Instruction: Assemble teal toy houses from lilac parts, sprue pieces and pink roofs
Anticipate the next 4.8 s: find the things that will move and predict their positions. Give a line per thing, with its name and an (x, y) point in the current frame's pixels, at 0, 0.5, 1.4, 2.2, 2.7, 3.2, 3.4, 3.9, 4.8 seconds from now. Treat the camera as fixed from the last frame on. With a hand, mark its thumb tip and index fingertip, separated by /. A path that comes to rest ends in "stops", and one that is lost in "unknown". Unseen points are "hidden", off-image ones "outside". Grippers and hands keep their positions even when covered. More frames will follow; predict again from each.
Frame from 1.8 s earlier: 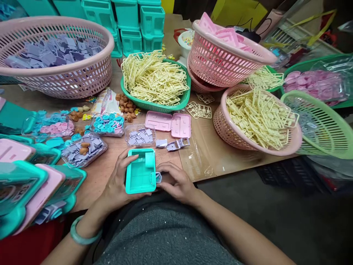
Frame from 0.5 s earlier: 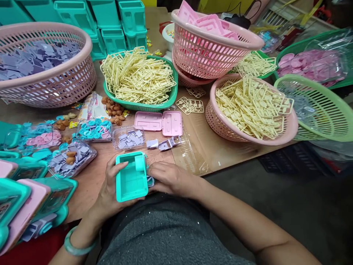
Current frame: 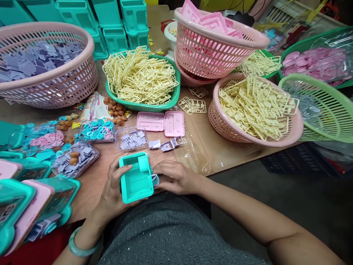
teal toy house body: (136, 177) (136, 177) (139, 179) (139, 182) (144, 183) (132, 202) (130, 202) (138, 217) (137, 213)
lilac box-shaped house part: (155, 180) (155, 178) (157, 177) hidden hidden (144, 194) (143, 194) (148, 210) (149, 211)
left hand: (145, 194)/(132, 166) (146, 193)/(134, 167) (145, 194)/(136, 172) (147, 192)/(131, 169) (148, 195)/(132, 166) (122, 178)/(141, 174) (132, 219)/(126, 163) (140, 223)/(143, 187) (138, 216)/(140, 183)
right hand: (155, 190)/(151, 179) (156, 186)/(155, 188) (161, 185)/(159, 188) (154, 178)/(163, 178) (161, 182)/(166, 183) (148, 209)/(143, 190) (150, 199)/(142, 189) (153, 214)/(151, 209) (150, 218)/(151, 210)

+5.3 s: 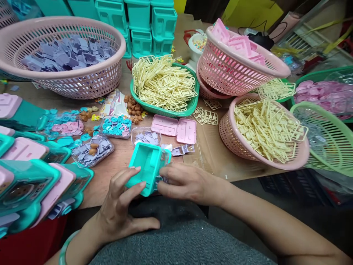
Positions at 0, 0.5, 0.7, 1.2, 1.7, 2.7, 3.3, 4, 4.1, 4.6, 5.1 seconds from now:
teal toy house body: (147, 168) (154, 173) (155, 173) (156, 173) (157, 173) (157, 175) (146, 170) (132, 168) (131, 172) (141, 176) (141, 180)
lilac box-shaped house part: (160, 181) (163, 180) (163, 179) (164, 175) hidden hidden (181, 181) (171, 169) (174, 169) (173, 174) (175, 173)
left hand: (155, 209)/(148, 178) (159, 189)/(163, 150) (160, 184)/(164, 150) (157, 181)/(164, 150) (157, 180)/(163, 152) (160, 187)/(166, 154) (154, 178)/(152, 145) (139, 179)/(109, 155) (129, 180)/(108, 155) (123, 174)/(129, 161) (128, 179)/(130, 164)
right hand: (165, 189)/(158, 189) (162, 189)/(161, 178) (162, 186)/(161, 178) (162, 180)/(164, 180) (164, 180)/(161, 179) (165, 186)/(164, 185) (180, 178)/(179, 183) (175, 174)/(170, 162) (178, 175)/(171, 164) (180, 177)/(174, 177) (174, 178)/(173, 169)

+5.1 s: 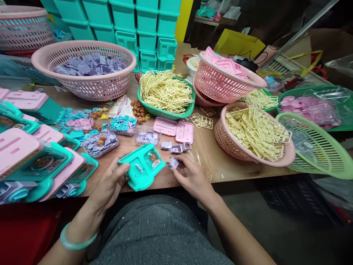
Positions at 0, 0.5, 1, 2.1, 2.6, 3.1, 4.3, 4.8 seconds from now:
teal toy house body: (142, 166) (152, 164) (153, 165) (154, 166) (158, 169) (158, 166) (160, 160) (163, 160)
lilac box-shaped house part: (174, 163) (158, 169) (156, 172) (155, 177) (159, 186) (158, 179) (167, 175) (170, 179)
left hand: (132, 161)/(134, 154) (148, 164)/(145, 154) (151, 166)/(146, 154) (154, 174)/(144, 151) (158, 195)/(146, 154) (159, 187)/(149, 152) (159, 180)/(150, 152) (164, 180)/(155, 150)
right hand: (173, 168)/(172, 160) (158, 176)/(162, 167) (155, 177)/(157, 173) (158, 186)/(156, 180) (161, 192)/(172, 151) (160, 184)/(164, 157) (167, 183)/(169, 173) (168, 183)/(168, 174)

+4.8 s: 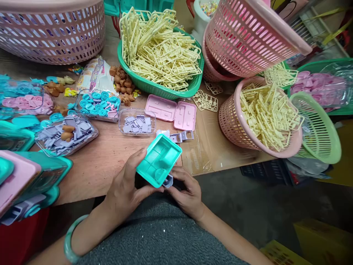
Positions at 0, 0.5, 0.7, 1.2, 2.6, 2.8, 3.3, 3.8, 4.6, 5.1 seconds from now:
teal toy house body: (159, 160) (158, 160) (159, 162) (152, 161) (151, 164) (151, 165) (151, 166) (151, 168) (154, 173) (154, 174)
lilac box-shaped house part: (168, 181) (168, 181) (168, 182) (149, 174) (147, 179) (148, 180) (144, 183) (148, 190) (151, 198) (153, 200)
left hand: (160, 185)/(147, 150) (160, 184)/(146, 150) (161, 186)/(150, 152) (153, 177)/(138, 141) (148, 184)/(132, 147) (149, 184)/(132, 148) (147, 186)/(131, 151) (148, 193)/(131, 155) (149, 195)/(134, 160) (150, 200)/(136, 163)
right hand: (165, 185)/(166, 176) (166, 183)/(167, 174) (164, 183)/(165, 176) (163, 176)/(173, 143) (152, 183)/(164, 155) (153, 172)/(163, 152) (149, 186)/(162, 154) (151, 192)/(158, 163) (155, 197)/(154, 183) (157, 200)/(153, 180)

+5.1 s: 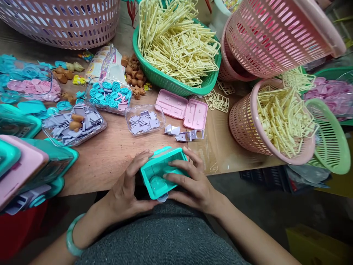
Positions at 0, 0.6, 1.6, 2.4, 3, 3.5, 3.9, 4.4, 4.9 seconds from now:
teal toy house body: (164, 172) (165, 171) (161, 166) (171, 176) (169, 172) (161, 160) (164, 166) (155, 179) (162, 182)
lilac box-shaped house part: (163, 198) (163, 196) (152, 179) (170, 202) (167, 198) (156, 165) (158, 172) (143, 184) (153, 184)
left hand: (157, 198)/(148, 159) (156, 195)/(147, 157) (154, 183)/(140, 152) (164, 198)/(157, 163) (161, 198)/(151, 156) (148, 161)/(148, 140) (159, 173)/(149, 150) (133, 170)/(137, 152) (144, 170)/(146, 160)
right hand: (165, 198)/(162, 178) (167, 192)/(163, 179) (160, 189)/(175, 136) (167, 200)/(189, 151) (167, 198)/(186, 150) (163, 165)/(173, 127) (163, 180)/(171, 137) (165, 186)/(171, 137) (213, 127)/(206, 124)

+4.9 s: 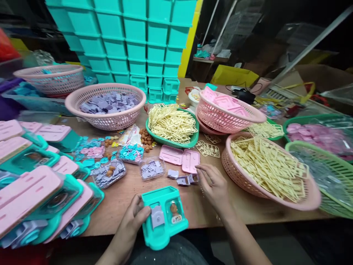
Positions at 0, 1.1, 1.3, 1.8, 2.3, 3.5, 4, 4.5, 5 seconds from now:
teal toy house body: (164, 216) (142, 212) (152, 215) (165, 206) (164, 203) (162, 204) (160, 203) (160, 202) (155, 204)
lilac box-shaped house part: (157, 216) (133, 212) (143, 213) (154, 201) (152, 198) (153, 200) (157, 206) (168, 214) (163, 221)
pink roof panel: (191, 160) (187, 161) (190, 161) (213, 173) (217, 173) stops
tiny lilac peg: hidden hidden hidden hidden (180, 157) (185, 164) (185, 171) (176, 218) (168, 224)
left hand: (151, 202)/(153, 197) (121, 198)/(130, 190) (134, 196)/(139, 186) (155, 188)/(158, 182) (155, 189)/(156, 183) (149, 191)/(149, 194) (151, 197)/(151, 190) (164, 211)/(151, 188) (161, 221)/(146, 195)
right hand: (199, 171)/(194, 169) (182, 162)/(179, 161) (197, 164)/(194, 161) (222, 177)/(216, 171) (184, 154)/(179, 152) (190, 165)/(185, 165) (187, 175)/(185, 179) (182, 221)/(179, 228) (172, 230)/(171, 240)

